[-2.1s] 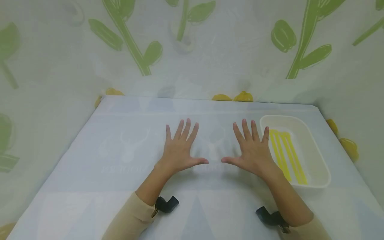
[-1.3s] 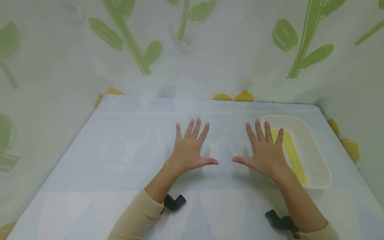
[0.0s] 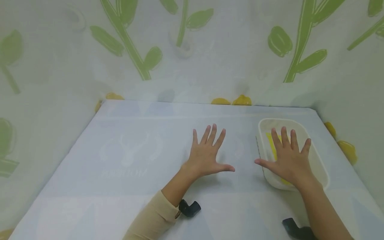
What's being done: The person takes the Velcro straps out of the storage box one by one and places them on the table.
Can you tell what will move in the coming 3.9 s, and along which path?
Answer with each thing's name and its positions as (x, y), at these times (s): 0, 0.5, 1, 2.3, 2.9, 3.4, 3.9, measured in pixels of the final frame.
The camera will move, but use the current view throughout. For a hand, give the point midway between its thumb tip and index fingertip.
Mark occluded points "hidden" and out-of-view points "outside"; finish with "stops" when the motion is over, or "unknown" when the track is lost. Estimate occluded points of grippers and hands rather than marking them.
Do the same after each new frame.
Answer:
white plastic storage box: (293, 153) (293, 153) (293, 153) (293, 154) (292, 154) (288, 153) (285, 153)
right hand: (264, 145) (278, 146) (292, 150) (317, 160) (314, 163) (310, 165) (307, 165)

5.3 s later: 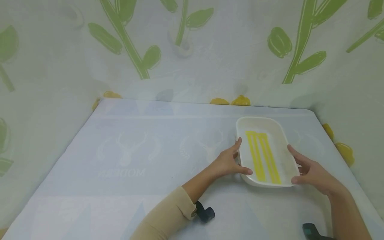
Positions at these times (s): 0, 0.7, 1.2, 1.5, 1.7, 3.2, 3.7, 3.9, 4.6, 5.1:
white plastic storage box: (266, 152) (257, 151) (251, 151) (246, 151) (243, 151) (222, 153) (217, 153) (215, 153) (210, 151) (210, 151)
left hand: (246, 154) (236, 154) (229, 155) (225, 156) (222, 156) (199, 158) (194, 158) (192, 158) (188, 156) (183, 148)
right hand: (289, 162) (277, 162) (270, 161) (266, 161) (263, 161) (240, 163) (234, 163) (233, 163) stops

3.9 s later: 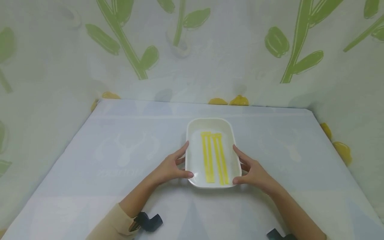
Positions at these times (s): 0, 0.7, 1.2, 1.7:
left hand: (190, 158) (186, 156) (181, 148) (184, 128)

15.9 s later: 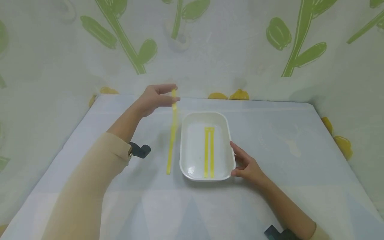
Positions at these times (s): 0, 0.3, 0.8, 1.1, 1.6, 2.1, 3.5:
yellow Velcro strap: (175, 113) (165, 126) (160, 145) (163, 151) (161, 150) (162, 150) (164, 148)
left hand: (176, 93) (167, 105) (162, 125) (164, 131) (164, 133) (164, 134) (184, 110)

